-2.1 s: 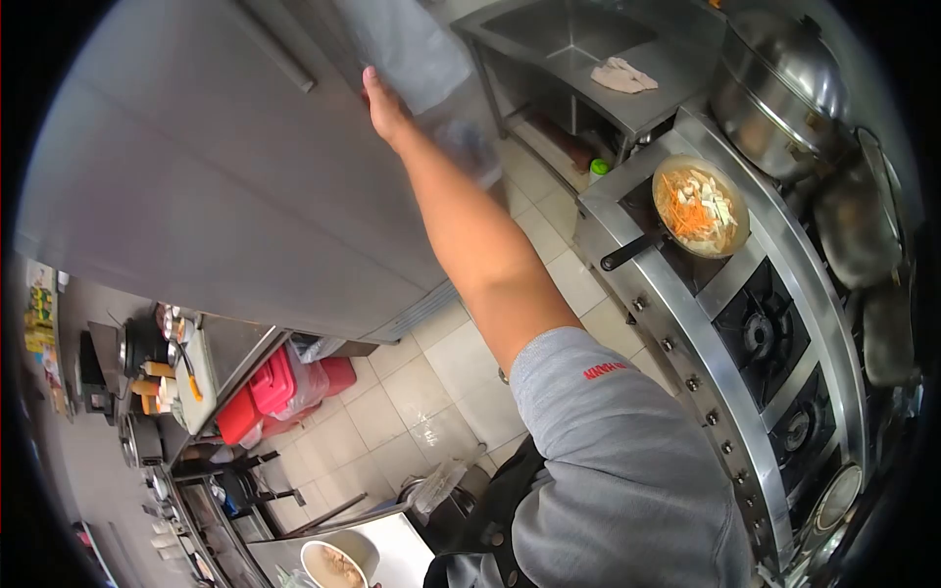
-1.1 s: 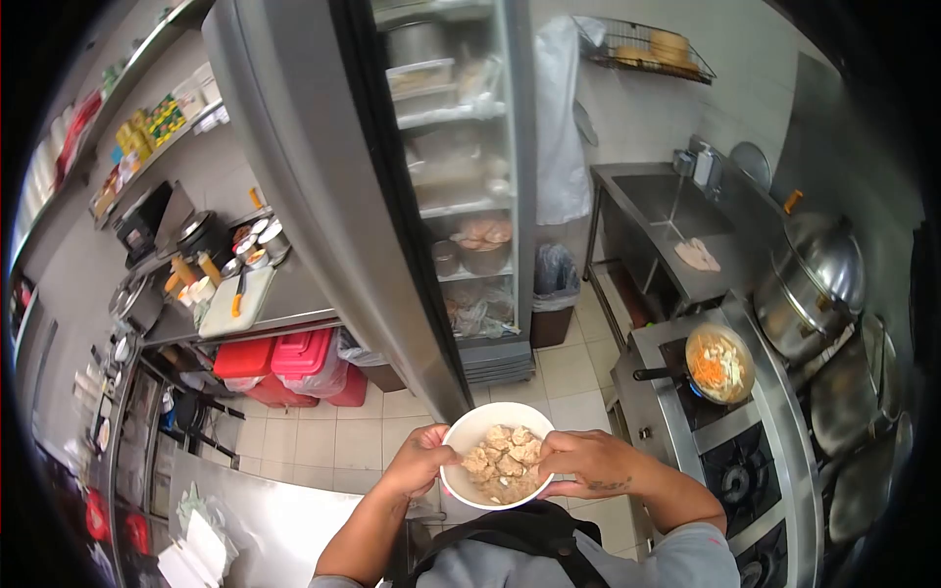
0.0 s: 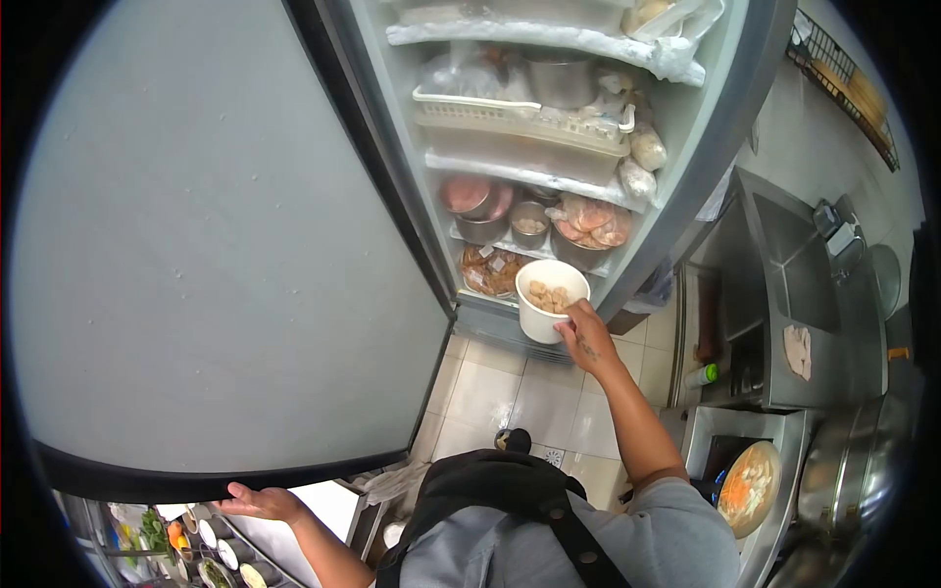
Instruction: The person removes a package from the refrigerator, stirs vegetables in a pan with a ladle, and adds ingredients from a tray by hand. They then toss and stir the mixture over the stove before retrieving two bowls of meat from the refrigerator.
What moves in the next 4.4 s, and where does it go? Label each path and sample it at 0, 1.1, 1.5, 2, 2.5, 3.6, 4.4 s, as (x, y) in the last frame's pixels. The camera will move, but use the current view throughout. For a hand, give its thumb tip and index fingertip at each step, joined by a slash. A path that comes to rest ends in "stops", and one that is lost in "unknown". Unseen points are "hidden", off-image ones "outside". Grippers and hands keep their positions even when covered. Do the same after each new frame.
gray refrigerator door: (228, 265) (127, 228) (138, 213) (132, 146) (178, 83) (201, 87) (184, 110)
white plastic tub of meat pieces: (551, 300) (385, 376) hidden hidden hidden hidden hidden
left hand: (226, 484)/(211, 481) (322, 429)/(289, 393) (288, 400)/(264, 381) (305, 364)/(288, 349) (341, 312)/(331, 302) (342, 314)/(335, 308) (339, 337)/(331, 326)
right hand: (561, 324)/(565, 315) (402, 436)/(402, 414) unknown

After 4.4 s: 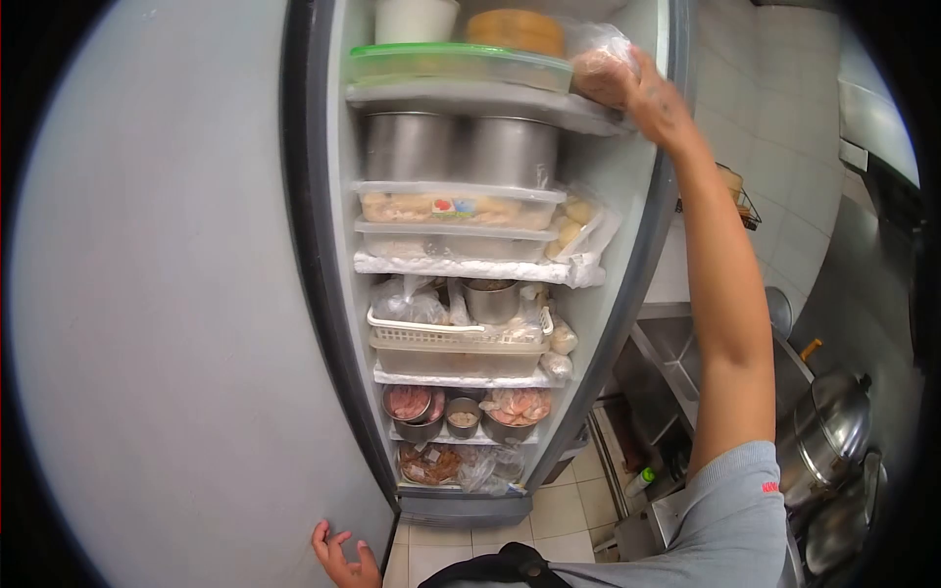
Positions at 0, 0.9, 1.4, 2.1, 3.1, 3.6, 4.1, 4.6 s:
gray refrigerator door: (176, 301) (152, 380) (251, 477) (547, 341) (553, 379) stops
plastic package of pink meat: (604, 71) (646, 310) (638, 568) (630, 567) (699, 268) (692, 191) stops
right hand: (618, 67)/(637, 62) (674, 394)/(669, 367) (695, 565)/(675, 556) (677, 575)/(660, 568) unknown

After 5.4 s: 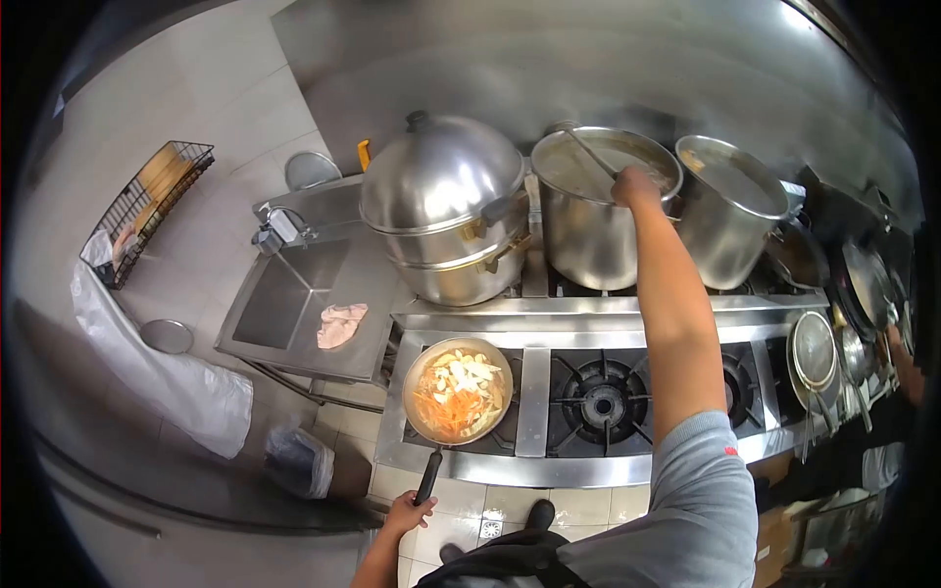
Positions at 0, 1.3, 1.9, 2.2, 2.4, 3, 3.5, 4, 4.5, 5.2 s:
long metal ladle: (600, 162) (398, 478) (406, 471) (422, 475) (447, 470) (448, 463) (474, 440) (446, 459) (425, 476) (371, 485)
left hand: (433, 495)/(424, 495) (405, 488)/(410, 493) (315, 515)/(303, 508) (324, 527)/(314, 522) (365, 519)/(360, 513) (515, 490)/(520, 488) (536, 480)/(539, 479) (469, 512)/(476, 517) (397, 490)/(402, 487) (404, 504)/(411, 503)
right hand: (624, 182)/(628, 174) (481, 534)/(486, 507) (486, 520)/(486, 492) (500, 518)/(499, 490) (510, 503)/(515, 478) (507, 517)/(513, 491) (530, 520)/(535, 490) (513, 521)/(516, 490) (481, 516)/(490, 490) (433, 521)/(439, 497)

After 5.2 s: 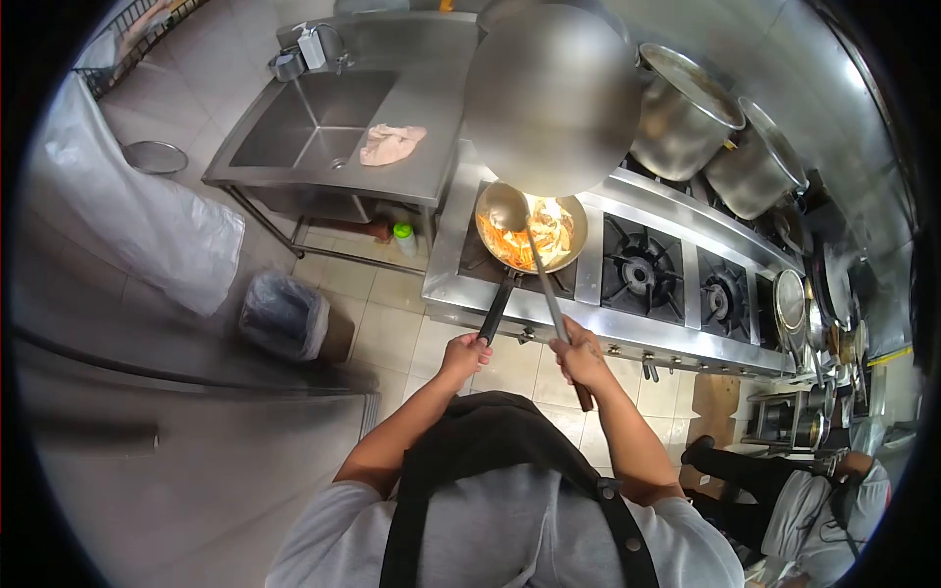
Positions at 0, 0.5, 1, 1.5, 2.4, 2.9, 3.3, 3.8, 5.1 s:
long metal ladle: (544, 279) (554, 287) (565, 269) (571, 277) (563, 291) (570, 291) (569, 290) (569, 276) (571, 284)
right hand: (558, 343)/(559, 316) (573, 345)/(577, 315) (587, 326)/(589, 296) (580, 330)/(580, 308) (595, 360)/(592, 326) (599, 356)/(601, 323) (589, 353)/(594, 321) (606, 338)/(603, 305) (585, 345)/(592, 317)

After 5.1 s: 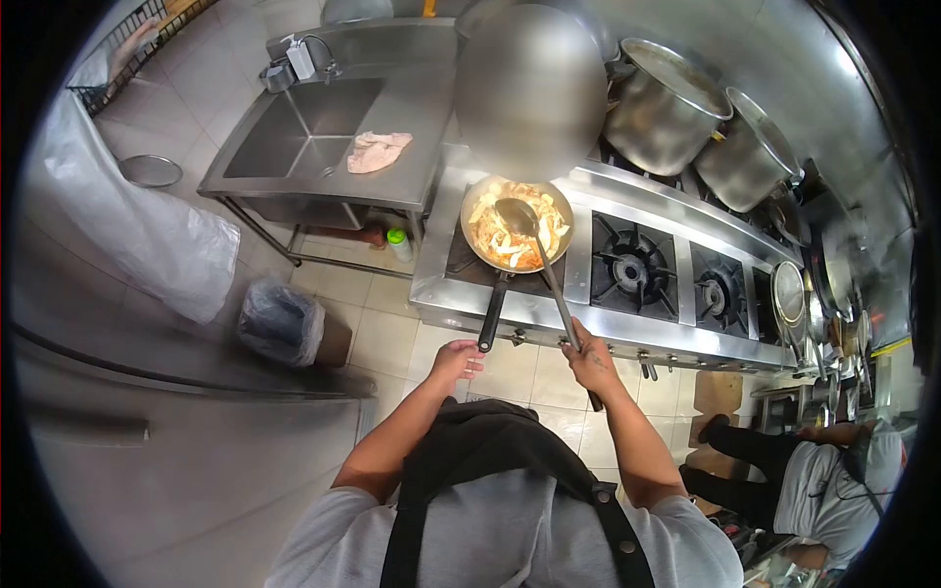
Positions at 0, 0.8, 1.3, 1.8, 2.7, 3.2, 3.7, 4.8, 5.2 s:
long metal ladle: (553, 282) (572, 282) (569, 276) (550, 292) (544, 277) (537, 282) (543, 281) (553, 298) (545, 266)
left hand: (476, 343)/(477, 342) (511, 322)/(510, 329) (515, 328)/(515, 333) (510, 343)/(511, 345) (492, 344)/(495, 344) (487, 344)/(489, 342) (481, 343)/(486, 340) (453, 353)/(454, 348) (421, 374)/(423, 371)
right hand: (569, 344)/(575, 315) (584, 348)/(594, 317) (568, 335)/(580, 307) (553, 349)/(566, 321) (563, 337)/(567, 304) (566, 344)/(567, 311) (566, 338)/(568, 307) (580, 363)/(583, 329) (573, 324)/(569, 291)

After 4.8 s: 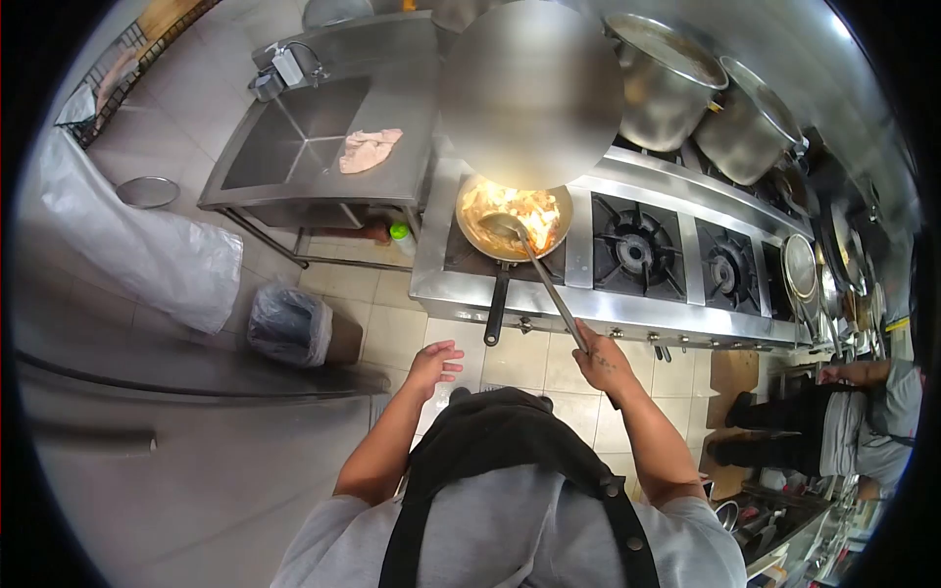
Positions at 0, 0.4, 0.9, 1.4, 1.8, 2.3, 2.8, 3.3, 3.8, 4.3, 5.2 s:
long metal ladle: (548, 285) (539, 252) (549, 258) (566, 265) (548, 286) (534, 290) (541, 256) (709, 37) hidden hidden hidden
left hand: (452, 346)/(454, 341) (424, 368)/(426, 365) (397, 415)/(399, 416) (464, 333)/(464, 333) (510, 317)/(512, 326) (502, 313)/(495, 323) (500, 313)/(502, 326) (467, 306)/(467, 313) (497, 305)/(495, 313) (475, 349)/(467, 359) (519, 475)/(515, 469)
right hand: (580, 351)/(582, 315) (572, 310)/(566, 277) (574, 316)/(577, 283) (568, 320)/(579, 294) (546, 339)/(562, 308) (550, 366)/(560, 334) (556, 356)/(563, 330) (708, 80)/(716, 66) (707, 87)/(709, 82) (637, 435)/(648, 427) outside

